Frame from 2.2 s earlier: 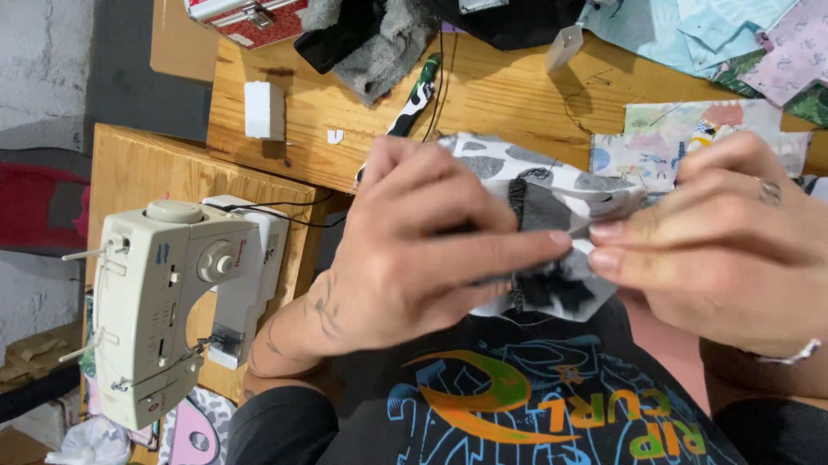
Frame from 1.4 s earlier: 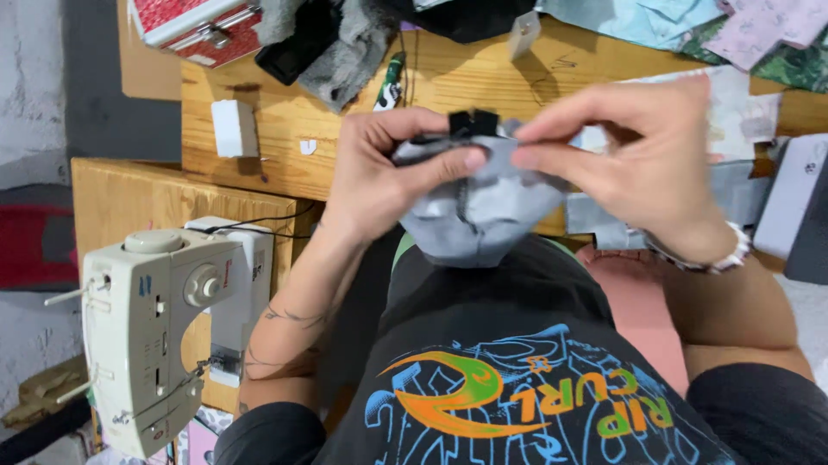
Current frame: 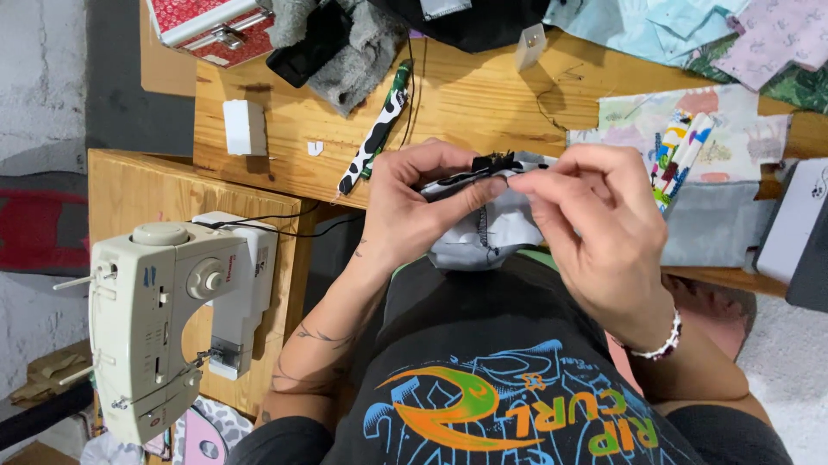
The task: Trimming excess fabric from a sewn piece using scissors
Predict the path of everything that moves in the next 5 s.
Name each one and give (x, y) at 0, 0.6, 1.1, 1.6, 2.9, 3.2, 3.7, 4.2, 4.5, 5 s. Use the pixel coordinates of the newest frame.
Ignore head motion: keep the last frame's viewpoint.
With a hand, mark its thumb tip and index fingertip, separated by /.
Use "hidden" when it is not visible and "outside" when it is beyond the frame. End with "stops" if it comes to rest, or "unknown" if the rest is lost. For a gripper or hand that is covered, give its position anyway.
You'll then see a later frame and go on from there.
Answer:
cow-print fabric pouch with grey lining: (489, 211) (489, 211) (508, 220) (509, 232) (535, 272) (520, 226) (520, 204) (421, 134) (417, 201) (477, 251)
left hand: (498, 188)/(488, 171) (501, 189)/(490, 172) (507, 206)/(502, 189) (512, 230)/(515, 202) (532, 255)/(532, 234) (485, 217)/(507, 173) (512, 237)/(492, 215) (410, 225)/(428, 227) (412, 221)/(418, 199) (477, 252)/(475, 248)
right hand: (539, 186)/(518, 177) (525, 192)/(581, 222) (534, 195)/(577, 210) (530, 225)/(540, 214) (537, 289)/(576, 255) (552, 230)/(562, 186) (532, 242)/(553, 178) (464, 226)/(460, 213) (469, 222)/(447, 213) (515, 260)/(523, 248)

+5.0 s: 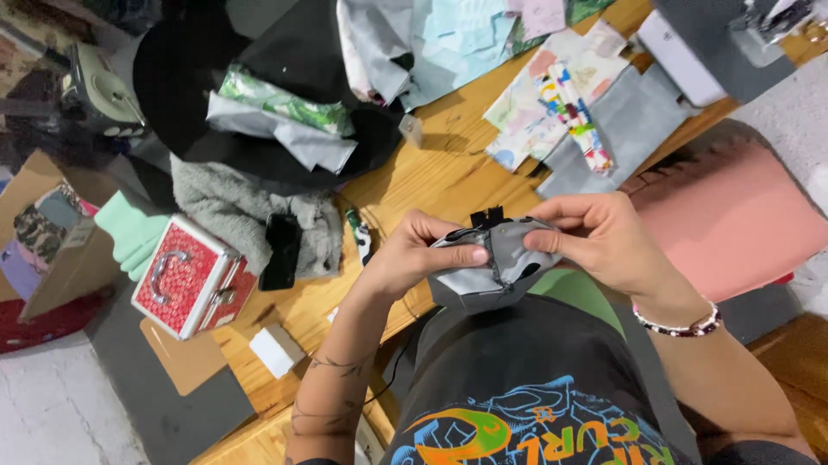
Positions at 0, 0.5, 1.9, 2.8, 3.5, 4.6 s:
cow-print fabric pouch with grey lining: (492, 261) (624, 163) (672, 156) (521, 276) (553, 262) (575, 257)
large metal scissors: hidden hidden (827, 99) (624, 183) (630, 177) (634, 185)
left hand: (491, 260)/(488, 259) (632, 163)/(613, 151) (667, 163)/(641, 136) (514, 281)/(497, 244) (543, 255)/(524, 219) (556, 240)/(547, 212)
right hand: (522, 243)/(519, 231) (661, 148)/(656, 139) outside (688, 233)/(721, 122) (704, 227)/(722, 115) (688, 241)/(701, 135)

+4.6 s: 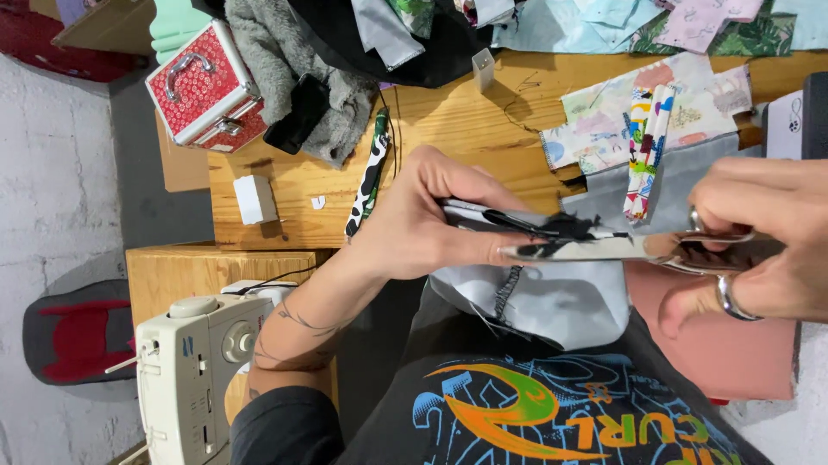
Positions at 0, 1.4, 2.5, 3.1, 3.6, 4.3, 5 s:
cow-print fabric pouch with grey lining: (537, 282) (535, 284) (487, 267) (489, 264) (443, 222) (326, 239) (233, 267)
large metal scissors: (647, 249) (611, 255) (582, 239) (578, 231) (581, 126) (514, 168) (486, 143)
left hand: (530, 256)/(542, 226) (531, 259)/(540, 235) (462, 254)/(475, 226) (463, 246)/(471, 215) (427, 232)/(426, 213) (294, 240)/(294, 234) (210, 302)/(205, 281)
right hand: (654, 327)/(744, 242) (609, 290)/(695, 240) (587, 286)/(658, 225) (596, 263)/(679, 215) (570, 208)/(593, 181) (530, 190)/(535, 179) (274, 274)/(273, 251)

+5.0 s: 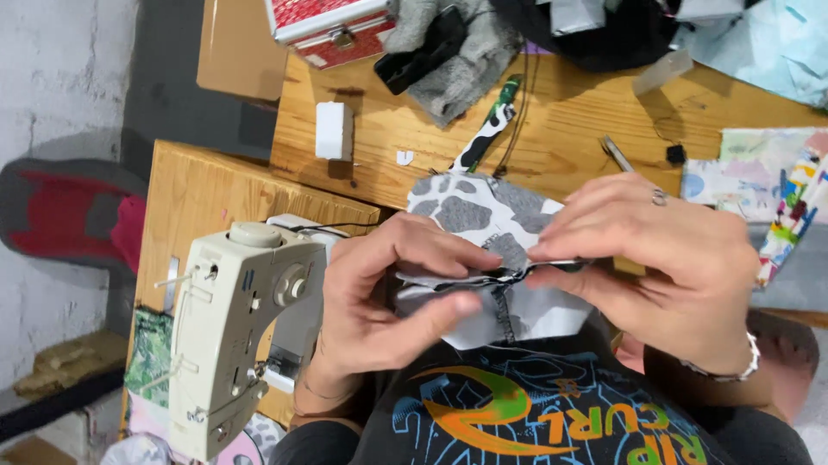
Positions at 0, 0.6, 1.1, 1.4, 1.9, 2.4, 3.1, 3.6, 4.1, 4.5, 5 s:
cow-print fabric pouch with grey lining: (492, 261) (512, 226) (693, 179) (756, 206) (820, 241) outside outside outside outside outside outside
left hand: (485, 310)/(465, 273) (475, 195)/(476, 189) (663, 179)/(671, 176) (747, 226)/(757, 214) (760, 188)/(747, 159) outside/(817, 221) outside (824, 245)/(821, 225) (659, 202)/(701, 179) (819, 242)/(742, 124) (824, 260)/(809, 172)
right hand: (525, 280)/(540, 253) (572, 174)/(569, 167) (818, 194)/(764, 155) outside/(775, 158) outside outside outside outside outside outside outside

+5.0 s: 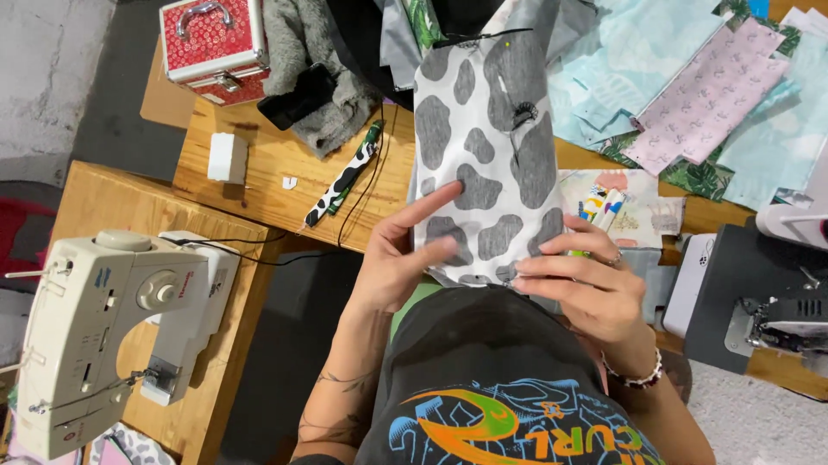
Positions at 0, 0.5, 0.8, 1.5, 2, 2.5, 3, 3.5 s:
cow-print fabric pouch with grey lining: (486, 165) (473, 158) (474, 162) (479, 201) (488, 194) (512, 224) (490, 254) (456, 259)
left hand: (456, 246)/(449, 185) (454, 280)/(437, 172) (451, 282)/(437, 171) (434, 254)/(445, 204) (442, 283)/(467, 246) (463, 287)/(440, 264) (456, 277)/(459, 227) (446, 271)/(434, 263)
right hand: (537, 287)/(517, 285) (549, 251)/(548, 273) (549, 248)/(556, 270) (515, 275)/(518, 267) (582, 264)/(610, 160) (547, 260)/(590, 201) (518, 282)/(538, 257) (492, 277)/(498, 253)

